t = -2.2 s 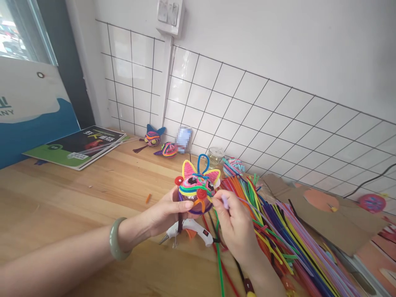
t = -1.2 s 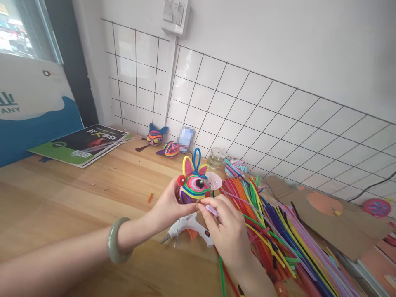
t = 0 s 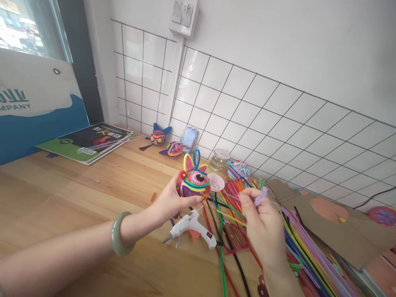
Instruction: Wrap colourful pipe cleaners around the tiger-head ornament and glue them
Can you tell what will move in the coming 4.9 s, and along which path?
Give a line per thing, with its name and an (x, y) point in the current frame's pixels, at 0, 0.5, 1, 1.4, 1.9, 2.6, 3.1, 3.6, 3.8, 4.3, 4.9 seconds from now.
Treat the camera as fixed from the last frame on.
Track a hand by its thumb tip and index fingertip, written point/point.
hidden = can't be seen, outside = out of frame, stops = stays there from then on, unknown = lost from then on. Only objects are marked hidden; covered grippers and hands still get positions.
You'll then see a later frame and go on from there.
colourful tiger-head ornament: (194, 183) (192, 178) (199, 183) (202, 191) (200, 191) (201, 192) (193, 182) (200, 192) stops
lilac pipe cleaner: (260, 196) (251, 189) (228, 193) (223, 209) (228, 193) (212, 219) (265, 212) (211, 219) (212, 218) (238, 214) (230, 220)
left hand: (206, 198)/(197, 180) (198, 184)/(199, 173) (191, 176)/(201, 175) (196, 184)/(205, 184) (192, 181)/(206, 186) (194, 183)/(208, 188) (184, 172)/(198, 176) (193, 183)/(209, 194) (192, 180)/(208, 189) (194, 182)/(203, 181) (199, 189)/(207, 186)
right hand: (242, 194)/(239, 199) (241, 190)/(238, 186) (228, 198)/(222, 196) (212, 207)/(211, 210) (234, 198)/(230, 199) (212, 209)/(207, 211) (244, 201)/(241, 203) (212, 210)/(203, 213) (212, 208)/(206, 213) (230, 203)/(225, 207) (220, 208)/(215, 211)

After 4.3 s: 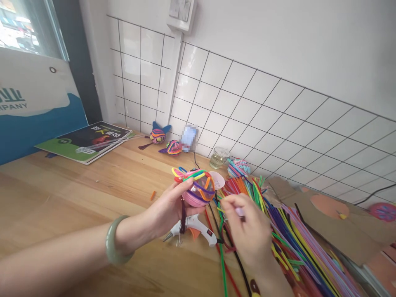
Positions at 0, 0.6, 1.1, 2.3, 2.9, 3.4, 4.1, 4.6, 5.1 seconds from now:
colourful tiger-head ornament: (198, 187) (199, 190) (202, 193) (205, 195) (204, 195) (206, 198) (204, 197) (194, 184) (181, 166)
lilac pipe cleaner: (239, 212) (230, 218) (248, 194) (216, 213) (218, 211) (219, 213) (211, 208) (246, 179) (215, 142)
left hand: (194, 180)/(203, 179) (199, 187)/(207, 184) (201, 188)/(207, 185) (213, 214)/(209, 192) (213, 206)/(208, 191) (214, 210)/(210, 195) (209, 202)/(210, 193) (195, 178)/(201, 176) (178, 159)/(186, 157)
right hand: (230, 201)/(225, 205) (220, 206)/(215, 209) (247, 199)/(244, 201) (220, 214)/(215, 218) (226, 213)/(224, 217) (224, 211)/(223, 218) (216, 212)/(210, 215) (308, 206)/(293, 219) (279, 185)/(280, 192)

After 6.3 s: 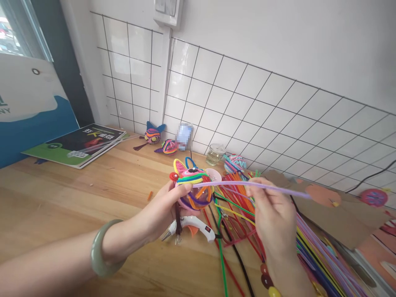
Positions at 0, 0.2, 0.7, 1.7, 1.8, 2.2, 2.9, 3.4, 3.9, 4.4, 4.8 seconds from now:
colourful tiger-head ornament: (194, 188) (187, 178) (173, 162) (167, 155) (162, 152) (171, 162) (193, 189) (180, 173) (182, 183) (173, 167) (181, 174)
lilac pipe cleaner: (249, 183) (234, 162) (207, 131) (199, 134) (193, 127) (204, 139) (246, 185) (219, 154) (228, 173) (207, 141) (234, 151)
left hand: (194, 184)/(200, 181) (184, 172)/(193, 171) (169, 156)/(179, 153) (167, 149)/(174, 148) (162, 145)/(168, 143) (171, 155)/(178, 155) (197, 186)/(199, 184) (182, 166)/(188, 166) (191, 178)/(196, 178) (173, 158)/(182, 159) (180, 165)/(191, 163)
right hand: (253, 183)/(246, 189) (280, 175)/(275, 189) unknown

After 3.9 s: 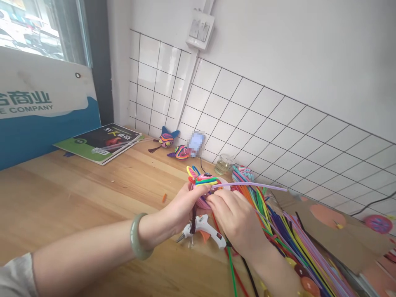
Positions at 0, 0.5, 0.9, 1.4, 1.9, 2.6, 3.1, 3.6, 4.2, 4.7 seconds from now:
colourful tiger-head ornament: (204, 188) (194, 173) (204, 180) (212, 183) (216, 186) (214, 188) (211, 187) (216, 187) (217, 185) (205, 174)
lilac pipe cleaner: (249, 184) (227, 152) (255, 164) (276, 189) (278, 196) (272, 194) (263, 189) (269, 189) (268, 191) (258, 186)
left hand: (214, 184)/(216, 185) (197, 164)/(202, 166) (205, 171)/(211, 171) (220, 188)/(219, 176) (227, 202)/(222, 182) (221, 195)/(215, 183) (222, 195)/(215, 183) (221, 196)/(221, 183) (220, 192)/(221, 179) (205, 174)/(208, 168)
right hand: (214, 201)/(207, 202) (224, 271)/(237, 289) (229, 204)/(227, 186) (231, 189)/(228, 193) (232, 194)/(232, 197) (229, 195)/(228, 200) (226, 195)/(226, 194) (230, 193)/(230, 194) (232, 193)/(231, 195) (243, 183)/(243, 191)

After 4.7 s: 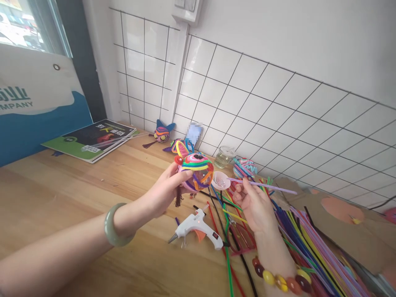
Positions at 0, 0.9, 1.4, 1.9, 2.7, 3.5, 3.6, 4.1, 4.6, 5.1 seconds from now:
colourful tiger-head ornament: (196, 170) (193, 166) (189, 155) (187, 160) (192, 163) (194, 165) stops
lilac pipe cleaner: (257, 184) (238, 194) stops
white hot glue gun: (196, 224) (196, 224) (227, 191) (254, 188) (241, 200) stops
left hand: (194, 171)/(200, 163) (191, 164)/(198, 156) (194, 166)/(194, 149) (200, 169)/(192, 152) (204, 180)/(196, 159) (206, 181)/(199, 158) (205, 181)/(199, 157) (205, 179)/(198, 159) (206, 180)/(199, 162) (206, 180)/(199, 162)
right hand: (242, 178)/(242, 187) (199, 224)/(214, 234) (227, 199)/(226, 202) (246, 198)/(239, 209) (234, 208)/(231, 203) stops

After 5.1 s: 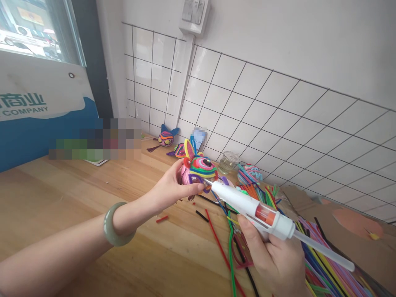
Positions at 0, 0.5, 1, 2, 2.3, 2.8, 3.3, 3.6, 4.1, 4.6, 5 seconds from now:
colourful tiger-head ornament: (198, 172) (198, 172) (198, 172) (177, 148) (181, 154) (188, 161) (191, 164) (201, 175) (204, 180) (205, 185) (209, 190)
lilac pipe cleaner: (244, 201) (244, 201) (244, 201) (244, 201) (244, 201) (242, 200) (240, 181) (268, 175) (263, 194) (233, 209) (227, 211)
white hot glue gun: (250, 208) (249, 208) (252, 206) (193, 241) (188, 239) stops
left hand: (210, 186)/(203, 167) (211, 186)/(204, 167) (209, 184)/(201, 168) (183, 151)/(180, 143) (188, 156)/(186, 148) (194, 165)/(191, 156) (197, 169)/(193, 160) (208, 184)/(205, 168) (210, 192)/(209, 175) (212, 195)/(209, 178) (216, 208)/(210, 180)
right hand: (242, 216)/(237, 211) (241, 216)/(238, 213) (244, 217)/(240, 212) (194, 253)/(195, 253) (195, 232)/(202, 244) (248, 204)/(242, 200) (238, 196)/(237, 191) (256, 189)/(253, 180) (260, 195)/(255, 185) (234, 211)/(224, 214) (226, 213)/(223, 219)

